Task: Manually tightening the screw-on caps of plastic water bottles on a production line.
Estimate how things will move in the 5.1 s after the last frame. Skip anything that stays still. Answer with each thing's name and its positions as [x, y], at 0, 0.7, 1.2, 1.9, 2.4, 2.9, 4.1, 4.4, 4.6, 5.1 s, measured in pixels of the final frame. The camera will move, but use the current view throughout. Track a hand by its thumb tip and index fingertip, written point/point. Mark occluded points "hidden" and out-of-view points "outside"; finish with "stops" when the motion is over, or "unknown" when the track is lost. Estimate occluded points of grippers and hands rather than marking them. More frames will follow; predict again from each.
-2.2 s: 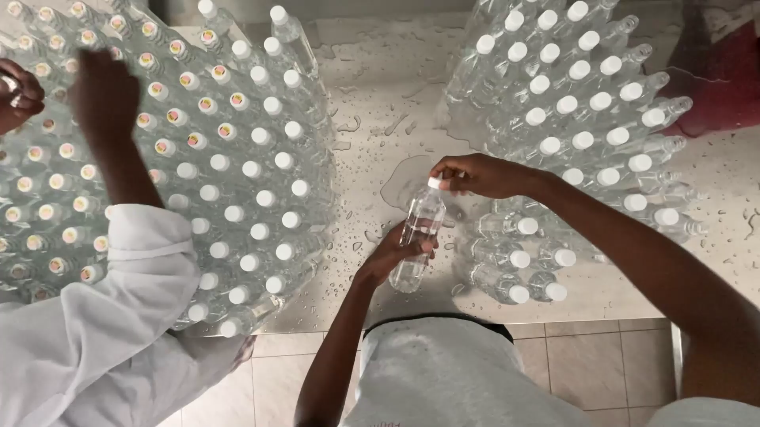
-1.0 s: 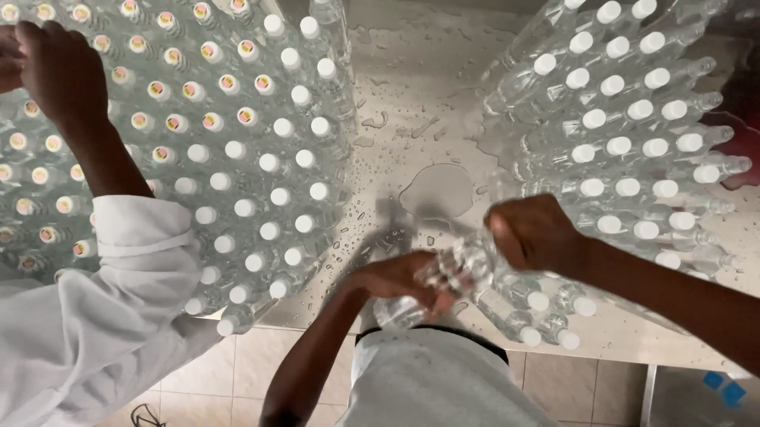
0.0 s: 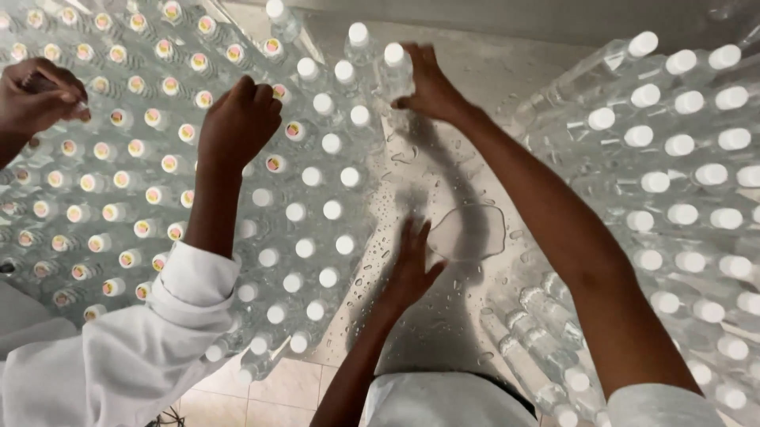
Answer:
clear water bottle with white cap: [398, 85] [370, 66] stops
clear water bottle with white cap: [558, 134] [558, 134] [530, 158] [470, 311] [476, 318] [465, 392] [395, 118] stops
clear water bottle with white cap: [594, 71] [594, 71] [594, 71] hidden hidden hidden hidden hidden [558, 98] [478, 312]
left hand: [445, 262]/[427, 220] [439, 291]/[429, 255] [462, 317]/[454, 278] [479, 320]/[479, 293] [486, 337]/[480, 295] [443, 395]/[479, 396] [468, 253]/[439, 210] [445, 294]/[427, 254] [467, 290]/[453, 247] [485, 327]/[487, 288]
right hand: [391, 108]/[397, 45] [404, 101]/[397, 56] [547, 173]/[542, 134] [520, 276]/[500, 238] [505, 268]/[503, 267] [518, 393]/[526, 347] [357, 90]/[368, 73] [562, 63]/[565, 53] [559, 90]/[577, 42] [488, 304]/[480, 251]

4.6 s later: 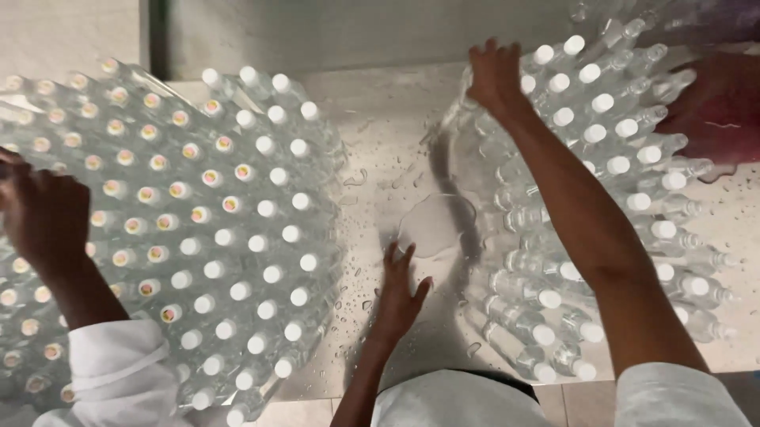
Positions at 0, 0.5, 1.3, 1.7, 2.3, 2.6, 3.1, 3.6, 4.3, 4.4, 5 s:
clear water bottle with white cap: [471, 101] [443, 293] [443, 289] [444, 279] [448, 259] [413, 195] [351, 161] stops
clear water bottle with white cap: hidden [510, 141] [510, 141] [510, 141] [510, 141] [510, 141] [510, 141] [487, 161] [448, 266] stops
left hand: [432, 278]/[411, 244] [456, 308]/[450, 274] [460, 298]/[459, 276] [451, 316]/[434, 274] [446, 294]/[430, 252] [428, 220]/[394, 185] [424, 260]/[394, 229] [452, 268]/[433, 232] [465, 296]/[453, 284] [459, 292]/[451, 285] [442, 294]/[422, 252]
right hand: [471, 95]/[473, 54] [447, 282]/[433, 240] [461, 236]/[452, 226] [452, 234]/[484, 249] [462, 220]/[486, 237] [416, 164]/[424, 170] [387, 141]/[388, 113] [498, 170]/[500, 138] [450, 256]/[446, 218] [457, 243]/[447, 214] [465, 225]/[505, 251]

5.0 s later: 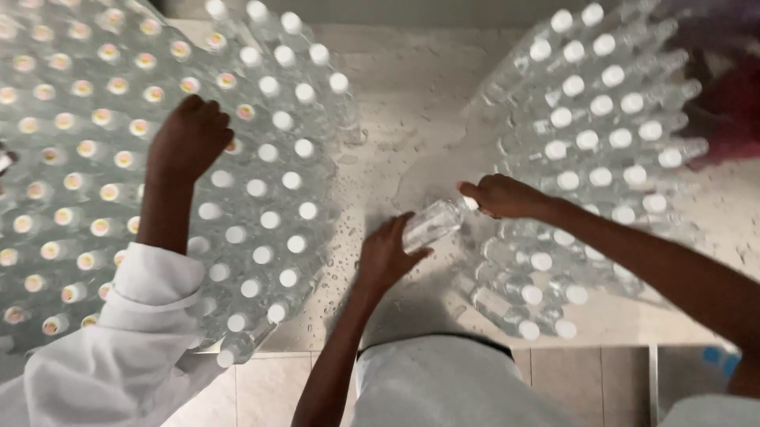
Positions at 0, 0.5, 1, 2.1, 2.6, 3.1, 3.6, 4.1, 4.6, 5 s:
clear water bottle with white cap: [433, 224] [430, 252] [432, 290] [339, 150] stops
clear water bottle with white cap: [509, 78] [509, 78] [509, 78] [509, 78] [469, 127] [428, 251] [429, 265] [419, 276] [424, 304] [427, 325]
left hand: [429, 253]/[413, 212] [430, 289]/[433, 246] [411, 314]/[449, 312] [417, 256]/[390, 229] [431, 239]/[413, 209] [435, 263]/[437, 246] [431, 277]/[439, 252] [414, 297]/[431, 277] [406, 325]/[439, 312] [404, 342]/[451, 349]
right hand: [458, 188]/[493, 216] [473, 232]/[465, 207] [467, 255]/[477, 246] [477, 84]/[493, 52] [480, 134]/[477, 105] [442, 225]/[432, 187] [447, 212]/[451, 216] [470, 239]/[453, 220] [472, 304]/[451, 262] [486, 311]/[484, 301]

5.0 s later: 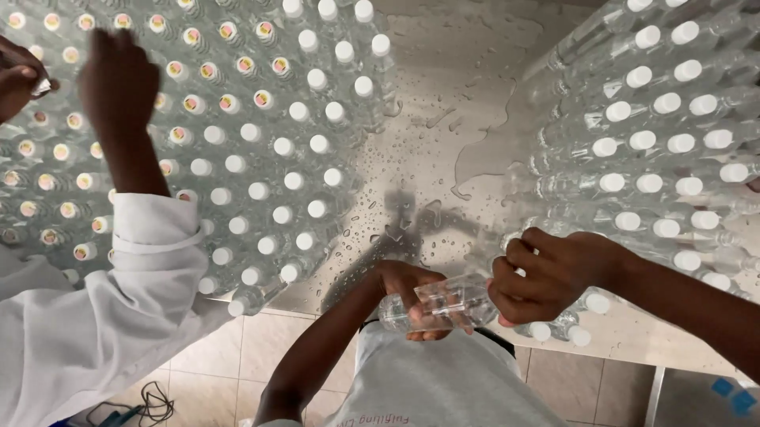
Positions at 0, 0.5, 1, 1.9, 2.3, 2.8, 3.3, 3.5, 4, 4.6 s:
clear water bottle with white cap: [442, 305] [458, 200] [373, 180] [366, 175] stops
clear water bottle with white cap: hidden hidden hidden [510, 196] [460, 244] [455, 241] [453, 249] [440, 269] [461, 251] [398, 165]
left hand: [414, 318]/[461, 333] [453, 230]/[446, 186] [423, 211]/[399, 192] [481, 250]/[455, 196] [467, 255]/[465, 243] [461, 258]/[466, 243] [451, 275]/[459, 252] [423, 291]/[450, 282] [463, 275]/[462, 252] [445, 227]/[411, 196]
right hand: [506, 300]/[504, 290] [508, 194]/[500, 175] [346, 168]/[351, 146] [513, 203]/[527, 168] [469, 216]/[470, 175] [491, 194]/[480, 184] [501, 213]/[498, 191] [503, 249]/[495, 230] [507, 192]/[534, 229] [383, 147]/[389, 133]

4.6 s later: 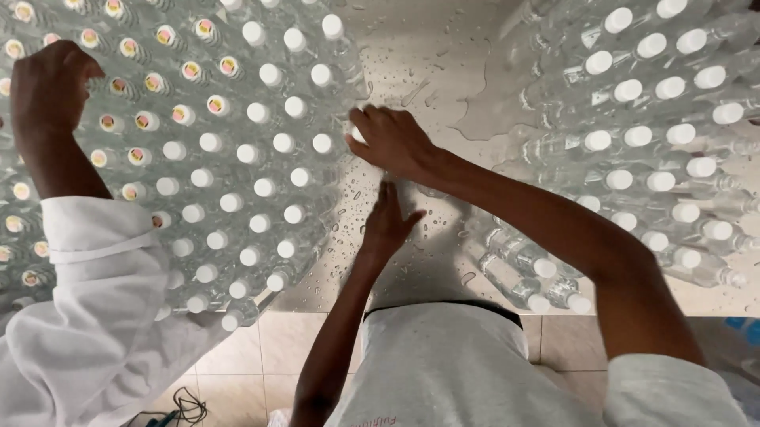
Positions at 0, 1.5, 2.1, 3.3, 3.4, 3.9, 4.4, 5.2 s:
clear water bottle with white cap: [368, 157] [350, 142] stops
clear water bottle with white cap: hidden [440, 243] [449, 222] [443, 297] [443, 262] [411, 136] [368, 106] [368, 106]
left hand: [429, 212]/[392, 183] [457, 247]/[451, 230] [454, 251]/[434, 209] [433, 317]/[454, 306] [461, 293]/[460, 254] [429, 158]/[389, 120] [440, 220]/[430, 197] [463, 238]/[448, 194]
right hand: [351, 139]/[356, 123] [458, 220]/[445, 163] [468, 179]/[494, 198] [506, 290]/[497, 256] [498, 211]/[516, 226] [405, 118]/[418, 109] [411, 78]/[417, 38] [465, 214]/[463, 150]

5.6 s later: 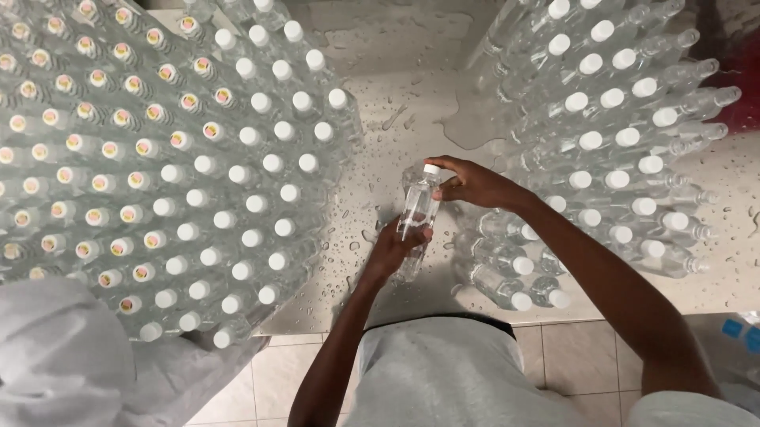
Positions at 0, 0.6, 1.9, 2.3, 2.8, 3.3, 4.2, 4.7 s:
clear water bottle with white cap: [417, 219] [425, 217] [365, 174] [362, 157] stops
clear water bottle with white cap: hidden hidden hidden [495, 224] [456, 234] [413, 249] [416, 269] [427, 226]
left hand: [429, 233]/[424, 217] [425, 247]/[411, 207] [409, 220]/[373, 197] [430, 245]/[410, 216] [459, 256]/[450, 199] [433, 257]/[423, 244] [425, 295]/[429, 265] [418, 263]/[401, 228]
right hand: [433, 197]/[426, 163] [448, 185]/[477, 201] [348, 157]/[355, 145] [503, 234]/[515, 200] [469, 245]/[465, 211] [427, 223]/[420, 190] [441, 232]/[442, 207] [462, 215]/[454, 199]

